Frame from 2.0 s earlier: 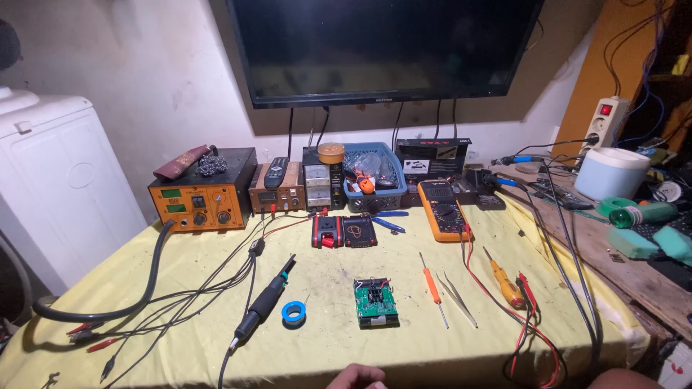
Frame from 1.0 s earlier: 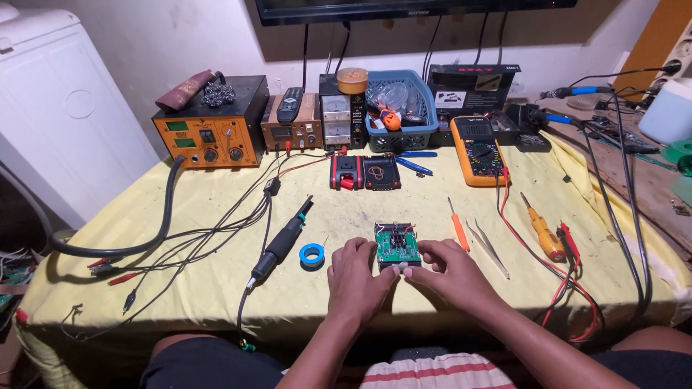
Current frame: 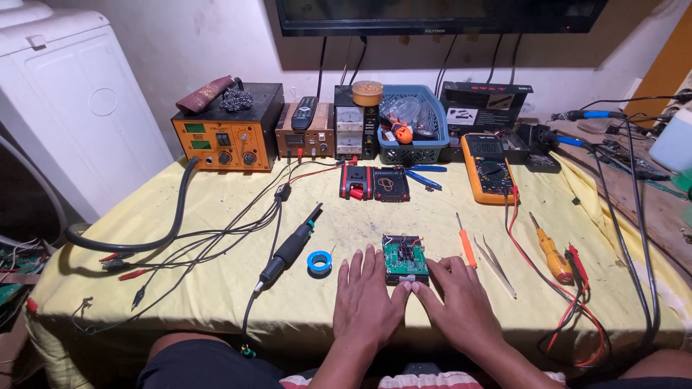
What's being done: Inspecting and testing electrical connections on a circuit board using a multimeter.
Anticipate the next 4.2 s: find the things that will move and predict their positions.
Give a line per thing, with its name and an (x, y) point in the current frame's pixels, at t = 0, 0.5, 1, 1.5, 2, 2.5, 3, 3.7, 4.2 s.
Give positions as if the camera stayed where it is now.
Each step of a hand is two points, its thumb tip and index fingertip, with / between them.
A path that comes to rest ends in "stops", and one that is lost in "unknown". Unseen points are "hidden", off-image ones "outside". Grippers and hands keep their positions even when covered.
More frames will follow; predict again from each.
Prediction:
green battery pack with circuit board: (405, 259) (407, 258) (410, 257) (407, 252) (400, 242) stops
left hand: (407, 279)/(380, 250) (410, 278)/(383, 251) (416, 275)/(387, 249) (412, 258)/(385, 244) (395, 259)/(384, 228) (410, 263)/(396, 233) (415, 262)/(393, 230) (420, 254)/(395, 230) (425, 262)/(393, 231)

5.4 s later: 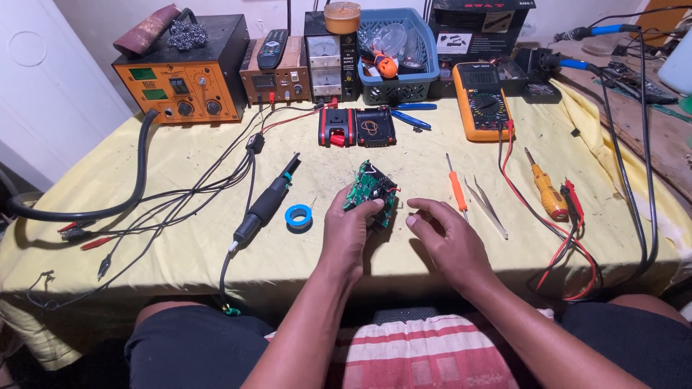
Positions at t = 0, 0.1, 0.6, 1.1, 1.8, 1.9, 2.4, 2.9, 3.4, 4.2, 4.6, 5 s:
green battery pack with circuit board: (372, 197) (373, 195) (385, 196) (403, 203) (398, 209) stops
left hand: (386, 204)/(369, 182) (388, 207)/(370, 184) (395, 219)/(377, 183) (417, 237)/(405, 187) (385, 201)/(380, 192) (385, 201)/(379, 192) (379, 201)/(377, 190) (384, 201)/(368, 187) (381, 205)/(374, 188) (378, 207)/(373, 189) stops
right hand: (409, 221)/(407, 203) (411, 219)/(407, 199) (400, 204)/(395, 201) (418, 202)/(415, 199) (411, 211)/(405, 197) (409, 213)/(403, 196) (402, 216)/(396, 197) (400, 217)/(395, 197) (399, 218)/(394, 197) (422, 215)/(404, 197) stops

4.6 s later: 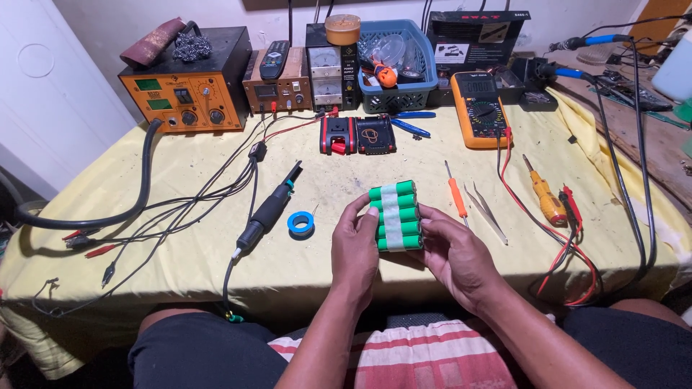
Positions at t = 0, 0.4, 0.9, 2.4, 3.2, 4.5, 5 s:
green battery pack with circuit board: (395, 216) (396, 217) (393, 213) (376, 216) stops
left hand: (375, 213)/(374, 195) (373, 214)/(373, 195) (405, 209)/(383, 192) (344, 198)/(392, 200) (344, 201)/(387, 200) (345, 202)/(393, 205) (346, 202)/(391, 204)
right hand: (422, 222)/(402, 202) (422, 219)/(405, 203) (419, 214)/(408, 200) (396, 228)/(393, 221) (396, 226)/(395, 222) (404, 224)/(393, 224) (404, 224)/(393, 224)

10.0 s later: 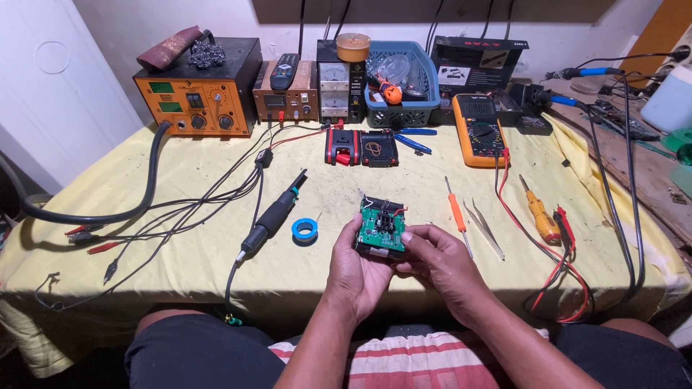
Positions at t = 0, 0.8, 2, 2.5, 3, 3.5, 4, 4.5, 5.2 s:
left hand: (360, 214)/(391, 208) (361, 214)/(390, 207) (360, 214)/(392, 207) (359, 214)/(391, 207) (360, 214)/(392, 208) (360, 215)/(391, 208) (368, 208)/(388, 209) (365, 207)/(375, 211) (363, 210)/(374, 210)

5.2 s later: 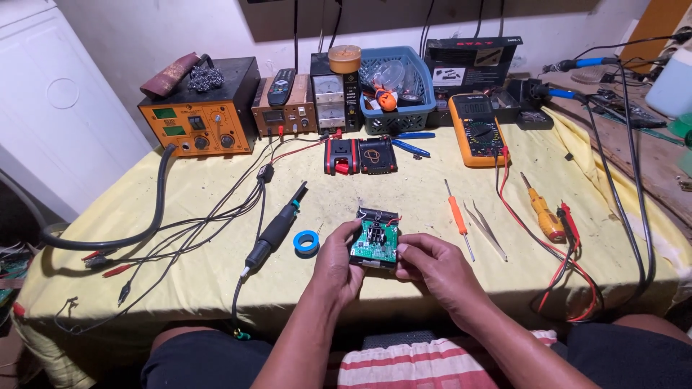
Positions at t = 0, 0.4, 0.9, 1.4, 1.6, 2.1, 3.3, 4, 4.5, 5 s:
green battery pack with circuit board: (375, 239) (377, 238) (383, 243) (381, 242) (380, 242) (385, 236) (393, 233) (384, 225) stops
left hand: (361, 221)/(373, 220) (367, 219)/(374, 220) (383, 219)/(379, 219) (386, 215)/(376, 222) (385, 213)/(371, 224) (406, 256)/(359, 209) (402, 238)/(368, 221) (386, 219)/(383, 205) (390, 233)/(383, 214) (395, 230)/(386, 203)
right hand: (399, 247)/(393, 241) (400, 247)/(393, 243) (417, 241)/(410, 238) (426, 241)/(415, 231) (425, 242)/(414, 232) (428, 241)/(416, 230) (418, 233)/(410, 215) (415, 231)/(407, 215) (417, 235)/(411, 216) (416, 238)/(410, 220)

